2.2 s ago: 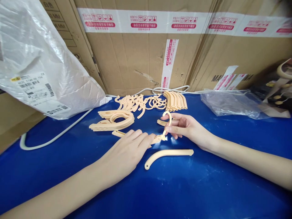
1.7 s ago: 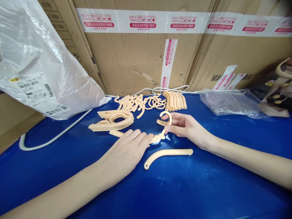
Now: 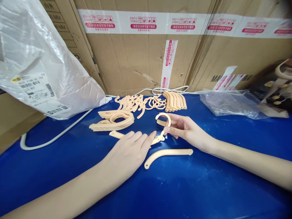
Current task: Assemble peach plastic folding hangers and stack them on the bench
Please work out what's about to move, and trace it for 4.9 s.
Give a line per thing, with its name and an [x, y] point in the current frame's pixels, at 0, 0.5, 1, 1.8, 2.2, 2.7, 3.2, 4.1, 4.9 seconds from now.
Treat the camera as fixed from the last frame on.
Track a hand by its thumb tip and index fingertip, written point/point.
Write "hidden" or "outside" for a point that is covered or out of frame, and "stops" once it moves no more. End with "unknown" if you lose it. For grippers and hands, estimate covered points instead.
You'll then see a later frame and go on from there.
peach folding hanger with hook: [156, 140] [157, 140] [155, 141] [143, 144] [142, 143] [146, 146] stops
curved peach hanger arm: [167, 152] [167, 152] [167, 152] [158, 146] [166, 142] [164, 144] [163, 147] [162, 149] [162, 149]
left hand: [141, 144]/[154, 133] [142, 144]/[153, 135] [153, 143]/[150, 147] [150, 136]/[151, 133] [151, 134]/[151, 136] [154, 137]/[156, 140] [156, 141]/[151, 145] [156, 142]/[149, 148] [155, 141]/[149, 148]
right hand: [163, 130]/[157, 117] [162, 131]/[157, 118] [161, 139]/[164, 136] [163, 145]/[158, 144] [163, 149]/[161, 142] [162, 149]/[162, 145] [162, 152]/[164, 146] [162, 155]/[158, 147] [163, 155]/[154, 142]

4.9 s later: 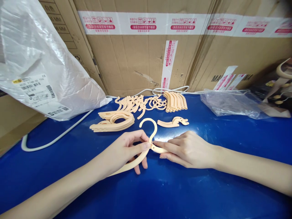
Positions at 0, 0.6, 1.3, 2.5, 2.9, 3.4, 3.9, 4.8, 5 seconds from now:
peach folding hanger with hook: [147, 148] [147, 149] [153, 145] [155, 142] [156, 144] [173, 142] [178, 127] [176, 129] [176, 131]
curved peach hanger arm: [162, 150] [161, 149] [170, 149] [167, 124] [164, 124] [164, 114] [169, 113] [167, 122] [168, 123]
small peach hanger clip: [172, 123] [172, 123] [172, 123] [172, 123] [172, 123] [173, 123] [173, 123] [133, 142] [135, 141]
small peach hanger clip: [174, 121] [174, 121] [174, 121] [174, 121] [174, 121] [176, 121] [177, 121] [130, 141] [134, 139]
left hand: [155, 142]/[149, 149] [156, 142]/[149, 148] [152, 148]/[151, 154] [151, 152]/[154, 143] [153, 157]/[152, 149] [160, 158]/[161, 154] [173, 142]/[180, 130] [116, 180]/[129, 151] [129, 157]/[136, 142]
right hand: [164, 156]/[154, 143] [163, 155]/[152, 145] [162, 155]/[158, 145] [166, 148]/[160, 141] [165, 148]/[159, 140] [175, 126]/[170, 127] [182, 116]/[179, 116] [176, 120]/[175, 121] [173, 128]/[173, 124]

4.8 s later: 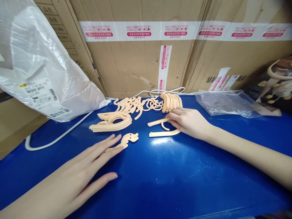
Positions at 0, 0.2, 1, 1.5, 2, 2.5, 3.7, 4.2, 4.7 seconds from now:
peach folding hanger with hook: [170, 128] [168, 129] [168, 128] [163, 130] [163, 130] [162, 131] [159, 136] [159, 138] [165, 141]
curved peach hanger arm: [161, 122] [161, 122] [160, 115] [162, 118] [162, 116] [161, 117] [159, 123] [157, 123] [156, 120]
small peach hanger clip: [128, 139] [130, 138] [138, 127] [143, 137] [142, 139] [139, 144] hidden hidden hidden
left hand: [112, 173]/[124, 148] [124, 153]/[131, 140] [144, 131]/[144, 127] [143, 142]/[145, 140] [142, 143]/[142, 146] [144, 145]/[137, 149] [143, 149]/[136, 152] [148, 156]/[141, 157] [149, 161]/[139, 158]
right hand: [169, 120]/[169, 120] [166, 126]/[167, 123] [160, 141]/[159, 139] [158, 145]/[158, 137] [157, 144]/[157, 137] [157, 147]/[157, 142] [157, 149]/[151, 143] [155, 159]/[153, 148] [164, 126]/[160, 131]

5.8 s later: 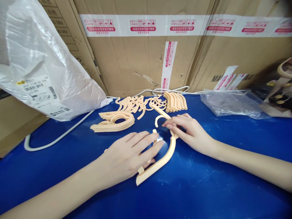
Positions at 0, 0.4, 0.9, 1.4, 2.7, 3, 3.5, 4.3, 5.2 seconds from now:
peach folding hanger with hook: [168, 149] [168, 149] [168, 149] [167, 147] [168, 155] [170, 159] [181, 173] [156, 159] [148, 130]
curved peach hanger arm: [163, 114] [163, 114] [164, 114] [161, 118] [156, 140] [159, 142] [181, 156] [166, 155] [152, 134]
small peach hanger clip: [148, 155] [155, 152] [156, 152] [158, 147] [154, 148] [156, 150] [154, 147] [150, 142] [155, 121]
small peach hanger clip: [129, 138] [129, 138] [129, 138] [129, 138] [129, 138] [129, 138] [129, 138] [198, 120] [179, 130]
left hand: [152, 154]/[161, 144] [149, 155]/[163, 153] [143, 158]/[164, 157] [151, 162]/[156, 158] [153, 164]/[162, 158] [154, 170]/[166, 165] [167, 180]/[176, 178] [156, 148]/[149, 136] [145, 124]/[159, 119]
right hand: [168, 126]/[165, 129] [169, 127]/[164, 129] [168, 127]/[164, 130] [166, 129]/[161, 131] [170, 145]/[163, 151] [174, 141]/[162, 151] [144, 140]/[141, 134] [194, 101]/[190, 103] [178, 133]/[167, 126]

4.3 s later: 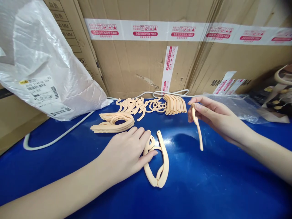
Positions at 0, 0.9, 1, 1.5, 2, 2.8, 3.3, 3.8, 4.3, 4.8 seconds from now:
peach folding hanger with hook: [156, 161] [148, 131] [148, 132] [146, 136] [148, 136] stops
curved peach hanger arm: [165, 157] [152, 136] [152, 137] [152, 145] [155, 145] [160, 145] stops
small peach hanger clip: [150, 144] [155, 123] [155, 123] [155, 126] hidden hidden hidden hidden hidden hidden
small peach hanger clip: [197, 123] [178, 132] [178, 134] [184, 136] [179, 130] [178, 138] [179, 137] [179, 137] [176, 141] [178, 139]
left hand: [155, 150]/[149, 138] [146, 126]/[159, 122] [145, 126]/[157, 122] [145, 130]/[153, 128] [162, 150]/[160, 147] [166, 148]/[166, 145] [166, 147]/[161, 151] stops
right hand: [194, 105]/[190, 106] [178, 135]/[167, 128] [178, 137]/[167, 130] [182, 139]/[172, 135] [182, 133]/[177, 134] [174, 146]/[173, 143] [173, 144]/[175, 143] [174, 143]/[175, 145] [175, 144]/[168, 140] [173, 143]/[170, 144]

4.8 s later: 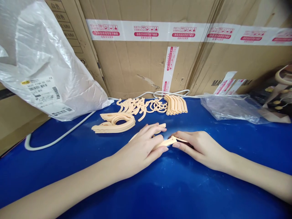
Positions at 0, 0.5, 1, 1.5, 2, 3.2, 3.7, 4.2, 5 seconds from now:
small peach hanger clip: [180, 139] [182, 139] [180, 143] [180, 144] [182, 146] [183, 142] [183, 142] [183, 144] [181, 144]
right hand: [174, 144]/[172, 144] [175, 142]/[175, 143] [176, 145]/[180, 148] [177, 146]/[176, 142] [177, 147]/[176, 142] [176, 146]/[170, 137] [175, 146]/[168, 140] [175, 148]/[165, 141] [174, 147]/[164, 144]

